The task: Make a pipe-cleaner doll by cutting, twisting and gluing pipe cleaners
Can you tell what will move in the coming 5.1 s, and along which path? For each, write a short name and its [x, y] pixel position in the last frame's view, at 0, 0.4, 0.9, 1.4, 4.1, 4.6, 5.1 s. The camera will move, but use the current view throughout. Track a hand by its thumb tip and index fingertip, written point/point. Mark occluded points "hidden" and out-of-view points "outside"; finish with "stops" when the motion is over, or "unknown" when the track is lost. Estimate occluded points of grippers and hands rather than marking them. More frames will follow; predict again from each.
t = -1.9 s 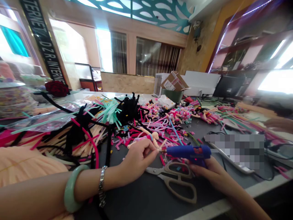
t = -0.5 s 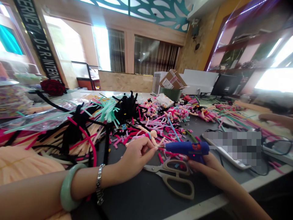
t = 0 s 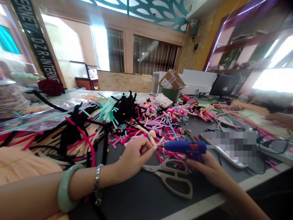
blue hot glue gun: [188, 148] [194, 138] [205, 128] [196, 126] [197, 129] stops
right hand: [185, 159]/[185, 163] [190, 148]/[189, 147] [200, 136]/[200, 133] [192, 130]/[193, 128] unknown

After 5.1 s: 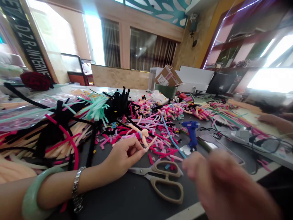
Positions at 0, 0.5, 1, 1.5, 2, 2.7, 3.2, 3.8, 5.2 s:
small peach pipe-cleaner piece: [146, 150] [151, 157] [152, 161] [153, 165] [152, 168] [152, 163] stops
left hand: [144, 150]/[139, 155] [149, 155]/[145, 161] [152, 161]/[147, 167] [154, 166]/[147, 172] [155, 168]/[146, 173] [152, 161]/[148, 165] [152, 161]/[148, 165] [150, 162]/[143, 167] [148, 164]/[147, 162]

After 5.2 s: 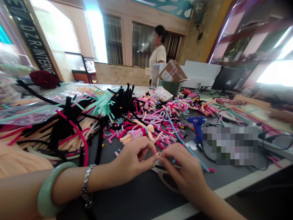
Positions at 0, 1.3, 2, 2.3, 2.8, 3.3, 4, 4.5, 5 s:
left hand: [156, 157]/[154, 156] [155, 157]/[153, 159] [154, 156]/[152, 160] [153, 155]/[152, 160] [155, 151]/[154, 159] [160, 157]/[157, 162] [159, 157]/[155, 162] [159, 154]/[157, 160] [160, 158]/[157, 163]
right hand: [163, 158]/[163, 161] [163, 159]/[162, 164] [163, 159]/[161, 164] [164, 159]/[162, 164] [169, 159]/[165, 160] [167, 173]/[161, 162] [168, 175]/[157, 164] [164, 159]/[164, 157] [162, 160]/[162, 164]

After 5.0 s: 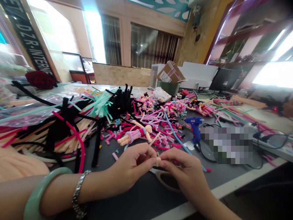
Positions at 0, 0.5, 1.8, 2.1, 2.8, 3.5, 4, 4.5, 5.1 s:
left hand: [157, 159]/[154, 164] [157, 166]/[153, 171] [157, 160]/[153, 166] [156, 159]/[153, 163] [157, 160]/[154, 163] [157, 160]/[154, 164] [156, 160]/[153, 165] [155, 162]/[153, 168] [158, 166]/[153, 172]
right hand: [159, 161]/[159, 164] [160, 165]/[162, 173] [160, 164]/[160, 165] [160, 164]/[160, 166] [161, 163]/[158, 165] [160, 162]/[159, 164] [160, 162]/[160, 166] [160, 163]/[159, 168] [161, 164]/[160, 169]

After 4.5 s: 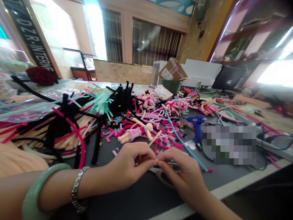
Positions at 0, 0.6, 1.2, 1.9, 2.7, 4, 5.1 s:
left hand: [156, 161]/[153, 166] [159, 165]/[153, 170] [157, 162]/[153, 164] [155, 164]/[153, 168] [156, 165]/[152, 168] [156, 167]/[154, 169] [155, 162]/[153, 162]

